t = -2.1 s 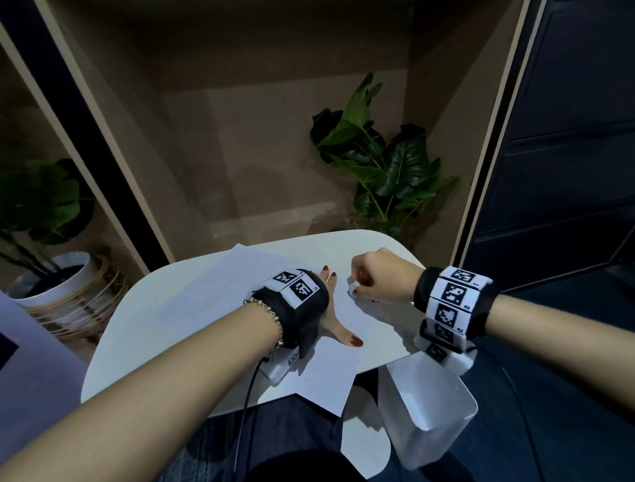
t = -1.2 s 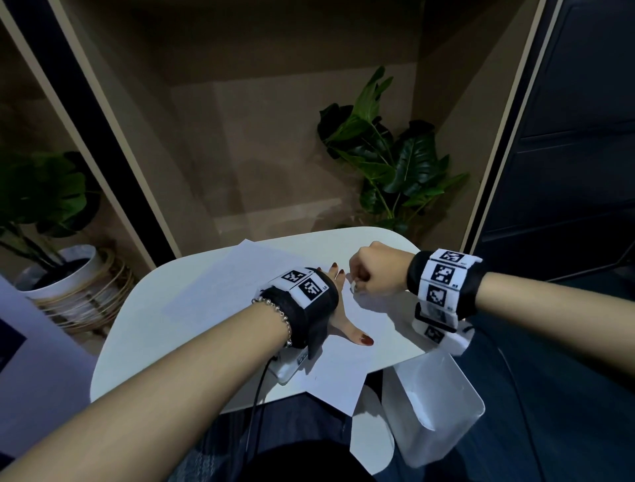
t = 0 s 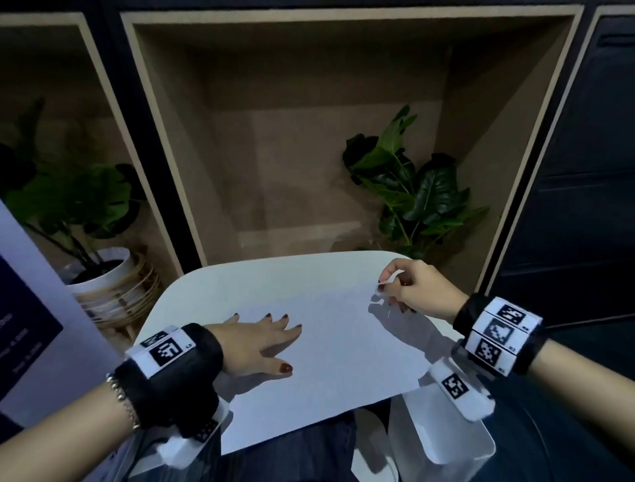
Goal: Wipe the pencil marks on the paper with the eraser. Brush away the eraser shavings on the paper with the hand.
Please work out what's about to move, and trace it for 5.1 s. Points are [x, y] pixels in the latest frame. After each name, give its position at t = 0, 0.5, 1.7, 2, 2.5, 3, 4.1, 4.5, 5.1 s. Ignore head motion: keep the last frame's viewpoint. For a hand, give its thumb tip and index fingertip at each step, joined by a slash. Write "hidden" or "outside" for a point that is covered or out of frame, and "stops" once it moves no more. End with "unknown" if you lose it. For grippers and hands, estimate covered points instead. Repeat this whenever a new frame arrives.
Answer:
white sheet of paper with pencil marks: [303, 356] [285, 341] [270, 333] stops
small white eraser: [381, 289] [396, 315] [412, 307] stops
left hand: [292, 368]/[301, 324] [274, 360]/[270, 322] [295, 382]/[302, 336] [298, 381]/[305, 335] [295, 376]/[304, 335] [296, 376]/[305, 336] [293, 377]/[303, 337] [291, 373]/[302, 339] [290, 373]/[300, 341]
right hand: [381, 288]/[385, 286] [396, 313]/[402, 319] [415, 303]/[424, 312] [382, 317]/[383, 303] [346, 370]/[345, 322] [337, 406]/[330, 347] [329, 355]/[336, 316] [321, 305]/[359, 323] [324, 288]/[355, 288]

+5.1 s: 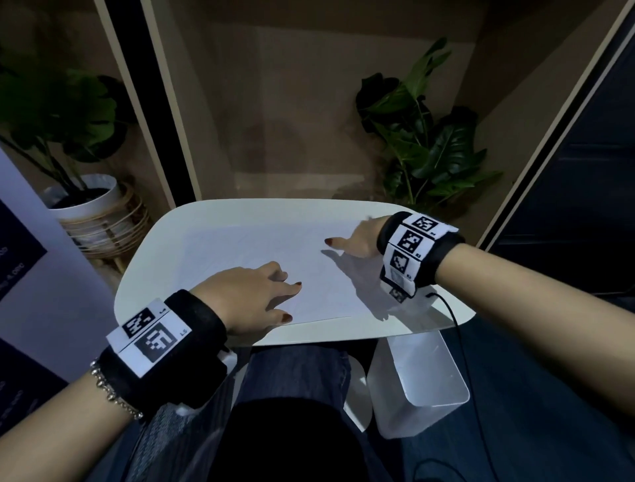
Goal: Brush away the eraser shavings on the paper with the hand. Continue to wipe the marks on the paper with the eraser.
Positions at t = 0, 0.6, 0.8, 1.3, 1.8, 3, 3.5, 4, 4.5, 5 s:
small white eraser: [425, 261] [425, 261] [425, 261] [420, 261] [369, 276] [357, 290] [353, 280] [354, 283] [352, 288] [353, 278]
left hand: [292, 312]/[304, 283] [290, 311]/[302, 282] [296, 295]/[305, 280] [338, 323]/[344, 287] [340, 323]/[341, 280] [340, 340]/[345, 278] [334, 338]/[333, 289] [346, 344]/[339, 281] [344, 341]/[338, 285] [342, 340]/[335, 286]
right hand: [331, 232]/[362, 237] [397, 227]/[422, 229] [426, 269]/[436, 264] [407, 267]/[418, 260] [360, 284]/[370, 274] [356, 293]/[357, 291] [354, 285]/[353, 282] [355, 289]/[351, 280] [352, 291]/[351, 288] [353, 285]/[352, 281]

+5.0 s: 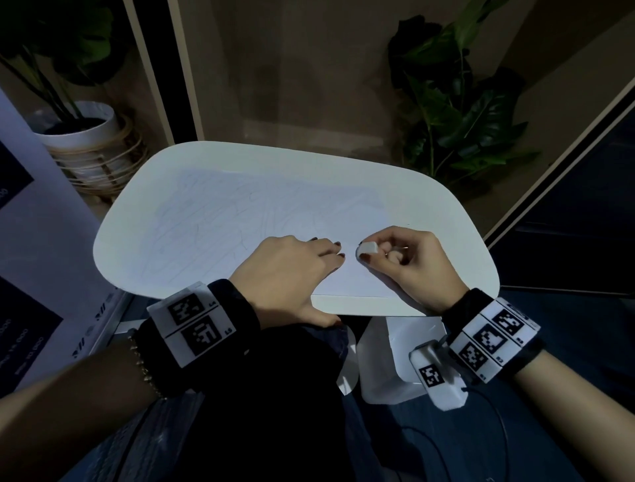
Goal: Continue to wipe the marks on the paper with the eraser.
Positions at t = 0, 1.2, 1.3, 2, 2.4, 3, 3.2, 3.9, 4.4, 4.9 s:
small white eraser: [367, 249] [380, 243] [374, 259] [387, 242] [382, 250] [379, 248] [389, 235] [332, 270] [336, 260] [340, 256]
left hand: [344, 315]/[343, 254] [349, 312]/[357, 249] [350, 312]/[358, 250] [348, 313]/[354, 251] [347, 313]/[350, 255] [345, 314]/[345, 260] [348, 317]/[348, 262] [316, 280]/[322, 234] [315, 279]/[321, 235] [314, 278]/[325, 239]
right hand: [363, 257]/[363, 251] [376, 249]/[376, 246] [371, 261]/[371, 257] [381, 244]/[382, 246] [377, 251]/[379, 251] [375, 249]/[375, 249] [387, 236]/[387, 242] [330, 275]/[331, 269] [334, 265]/[333, 260] [337, 263]/[339, 258]

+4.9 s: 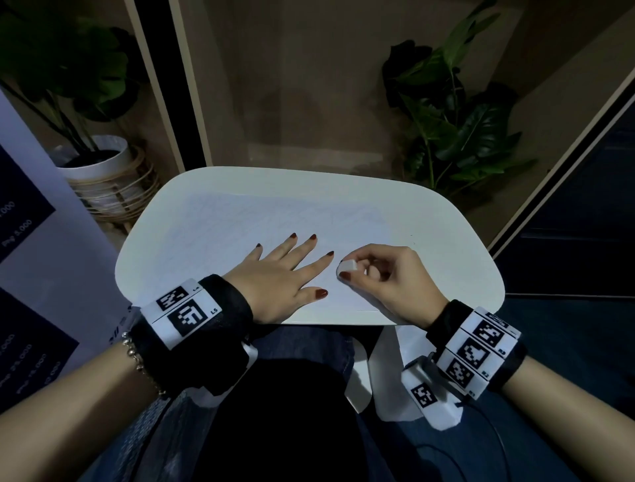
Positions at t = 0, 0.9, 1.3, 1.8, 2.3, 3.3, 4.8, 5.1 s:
small white eraser: [346, 268] [349, 290] [355, 267] [360, 271] [359, 280] [368, 282] [342, 282] [338, 280]
right hand: [344, 275]/[346, 270] [346, 294]/[345, 286] [353, 269]/[353, 267] [361, 273]/[361, 270] [358, 286]/[356, 280] [370, 286]/[370, 292] [338, 286]/[338, 287] [336, 283]/[334, 282]

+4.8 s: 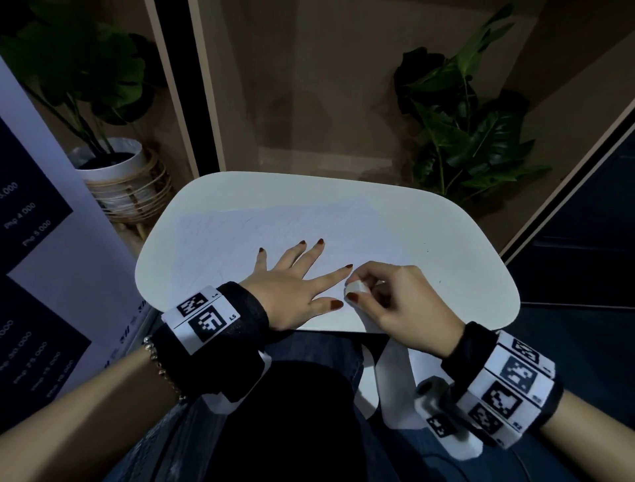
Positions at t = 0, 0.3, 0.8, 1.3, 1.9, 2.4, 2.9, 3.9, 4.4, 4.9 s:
small white eraser: [356, 289] [353, 287] [359, 279] [346, 292] [362, 269] [357, 265] [338, 277] [349, 255] [333, 280] [341, 261]
left hand: [337, 302]/[351, 265] [338, 306]/[350, 265] [338, 306]/[348, 265] [338, 308]/[347, 264] [337, 309]/[333, 253] [338, 296]/[333, 253] [340, 301]/[332, 257] [340, 303]/[334, 252] [340, 302]/[323, 245] [340, 303]/[324, 246]
right hand: [353, 293]/[352, 294] [350, 290]/[348, 289] [355, 281]/[354, 281] [344, 294]/[344, 298] [366, 270]/[366, 263] [356, 263]/[355, 262] [337, 276]/[333, 275] [351, 251]/[348, 250] [334, 279]/[332, 278] [341, 260]/[338, 260]

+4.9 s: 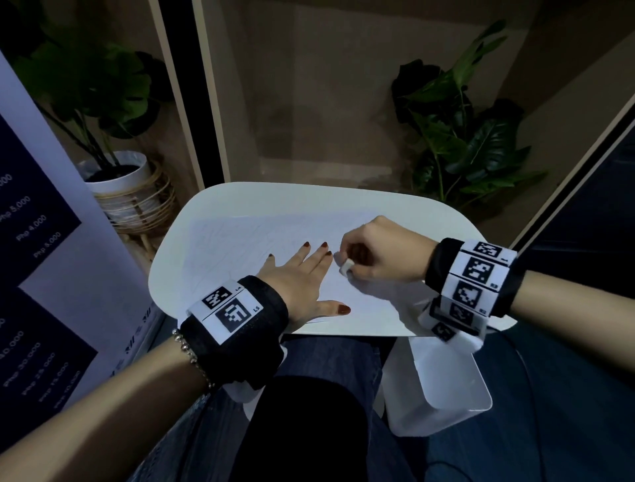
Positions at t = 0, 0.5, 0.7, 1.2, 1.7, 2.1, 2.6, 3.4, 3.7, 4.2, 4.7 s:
small white eraser: [347, 266] [344, 254] [345, 266] [343, 279] [403, 266] [403, 294] [382, 283] [362, 257] [365, 253] [370, 236] [354, 249]
right hand: [347, 266]/[344, 266] [344, 252]/[343, 251] [343, 266]/[340, 263] [344, 280]/[341, 276] [402, 264]/[402, 267] [399, 301]/[402, 298] [380, 287]/[378, 285] [362, 258]/[365, 262] [364, 255]/[367, 256] [369, 237]/[371, 237] [357, 248]/[357, 251]

